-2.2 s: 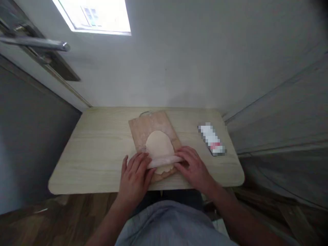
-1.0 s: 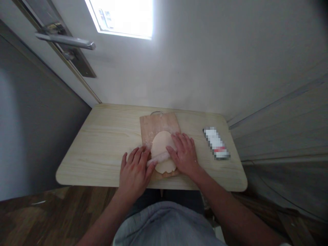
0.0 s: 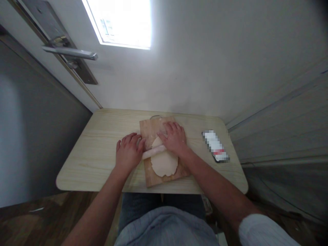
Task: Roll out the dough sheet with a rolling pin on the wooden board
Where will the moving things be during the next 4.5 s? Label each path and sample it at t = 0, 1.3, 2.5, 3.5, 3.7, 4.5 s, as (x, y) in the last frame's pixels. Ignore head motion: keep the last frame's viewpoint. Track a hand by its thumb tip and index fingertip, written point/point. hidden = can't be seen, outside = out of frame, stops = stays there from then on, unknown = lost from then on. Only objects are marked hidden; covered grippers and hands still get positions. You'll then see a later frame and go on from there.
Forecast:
wooden rolling pin: (154, 151) (165, 160) (168, 158) (167, 147) (167, 146) (166, 141)
left hand: (143, 141)/(141, 137) (151, 157)/(148, 164) (159, 158)/(157, 145) (161, 138)/(159, 132) (160, 135)/(159, 130) (160, 129)/(158, 125)
right hand: (159, 133)/(164, 124) (181, 152)/(179, 146) (180, 158)/(183, 149) (178, 138)/(179, 135) (178, 135)/(179, 130) (177, 130)/(179, 124)

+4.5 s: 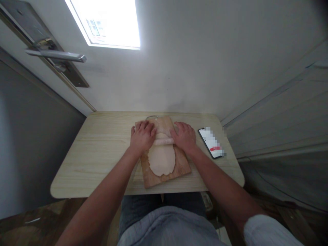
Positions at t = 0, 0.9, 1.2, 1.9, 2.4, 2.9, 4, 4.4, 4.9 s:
wooden rolling pin: (162, 141) (161, 136) (161, 134) (163, 139) (163, 144) (164, 148) (167, 163) (166, 159) (165, 153)
left hand: (155, 129)/(154, 126) (154, 117)/(150, 119) (153, 114)/(150, 117) (156, 126)/(154, 123) (157, 134)/(154, 127) (158, 141)/(155, 133) (157, 175)/(156, 157) (157, 167)/(156, 149) (159, 153)/(157, 140)
right hand: (173, 130)/(175, 123) (171, 120)/(173, 120) (171, 118)/(173, 119) (171, 128)/(175, 121) (172, 135)/(176, 129) (172, 142)/(176, 136) (178, 179)/(184, 160) (176, 170)/(181, 152) (174, 155)/(178, 143)

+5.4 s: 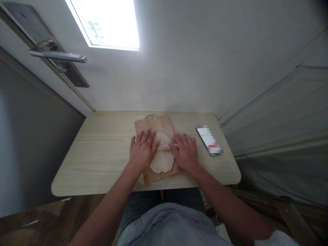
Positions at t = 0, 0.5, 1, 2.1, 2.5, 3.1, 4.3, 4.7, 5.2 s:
wooden rolling pin: (164, 148) (164, 153) (165, 161) (164, 158) (164, 157) (164, 162) (165, 167) (164, 162) (164, 159)
left hand: (159, 143)/(156, 133) (158, 157)/(156, 144) (155, 172)/(156, 157) (156, 162)/(156, 157) (154, 143)/(151, 134) (154, 151)/(151, 141) (155, 160)/(153, 148) (154, 152)/(152, 143) (154, 146)/(152, 137)
right hand: (171, 144)/(174, 137) (172, 159)/(175, 146) (174, 175)/(178, 159) (172, 150)/(175, 145) (174, 145)/(177, 138) (175, 153)/(177, 144) (177, 163)/(178, 151) (175, 155)/(178, 145) (174, 148)/(177, 140)

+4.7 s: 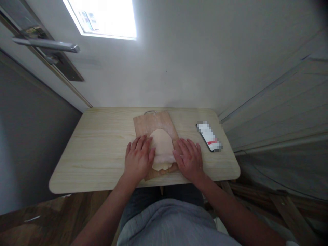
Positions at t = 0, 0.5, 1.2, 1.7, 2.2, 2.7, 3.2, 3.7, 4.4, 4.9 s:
wooden rolling pin: (164, 159) (163, 155) (163, 149) (163, 153) (164, 157) (165, 164) (165, 163) (164, 157) (162, 149) (162, 147)
left hand: (153, 149)/(152, 139) (153, 143)/(151, 134) (153, 134)/(151, 127) (153, 138)/(151, 131) (154, 148)/(152, 138) (154, 160)/(153, 148) (154, 161)/(153, 149) (153, 149)/(151, 139) (152, 135)/(150, 128) (152, 131)/(149, 126)
right hand: (175, 152)/(177, 141) (174, 145)/(177, 136) (173, 136)/(175, 129) (173, 141)/(176, 133) (175, 151)/(177, 141) (177, 161)/(179, 149) (177, 161)/(179, 149) (175, 149)/(177, 139) (172, 136)/(175, 126) (170, 132)/(174, 124)

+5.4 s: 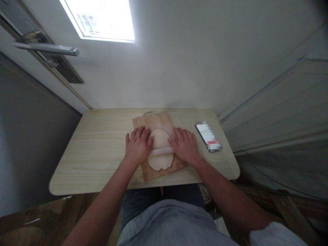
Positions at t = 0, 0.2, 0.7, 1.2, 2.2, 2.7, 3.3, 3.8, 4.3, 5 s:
wooden rolling pin: (162, 151) (162, 153) (163, 155) (164, 158) (165, 164) (166, 166) (166, 168) (164, 167) (166, 149) (162, 149)
left hand: (152, 137)/(150, 131) (152, 139)/(151, 132) (153, 145)/(151, 136) (154, 151)/(152, 140) (155, 163)/(156, 151) (156, 169)/(157, 156) (157, 170)/(158, 158) (152, 174)/(150, 161) (150, 161)/(146, 149) (152, 154)/(150, 143)
right hand: (170, 139)/(174, 129) (170, 141)/(175, 131) (171, 146)/(176, 136) (172, 152)/(176, 141) (175, 162)/(178, 149) (176, 166)/(178, 152) (176, 167)/(179, 156) (180, 169)/(178, 161) (185, 143)/(182, 141) (173, 132)/(174, 133)

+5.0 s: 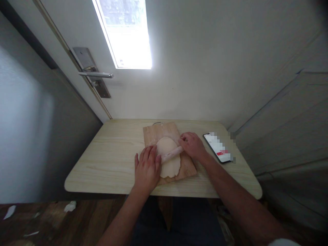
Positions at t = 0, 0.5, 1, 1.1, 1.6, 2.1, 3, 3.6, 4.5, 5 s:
wooden rolling pin: (169, 155) (168, 159) (166, 158) (166, 159) (165, 155) (164, 152) (162, 147) (161, 144) (164, 148) (171, 157)
left hand: (159, 157)/(158, 148) (149, 151)/(153, 144) (149, 155)/(152, 147) (149, 154)/(152, 147) (150, 149)/(152, 142) (149, 144)/(152, 139) (147, 136)/(148, 134) (145, 131)/(146, 130) (153, 138)/(154, 137) (161, 158)/(158, 149)
right hand: (181, 139)/(181, 141) (181, 157)/(184, 156) (179, 146)/(182, 149) (177, 147)/(181, 148) (174, 143)/(178, 140) (174, 138)/(176, 135) (171, 129)/(174, 129) (167, 124)/(174, 125) (173, 131)/(176, 130) (184, 150)/(186, 145)

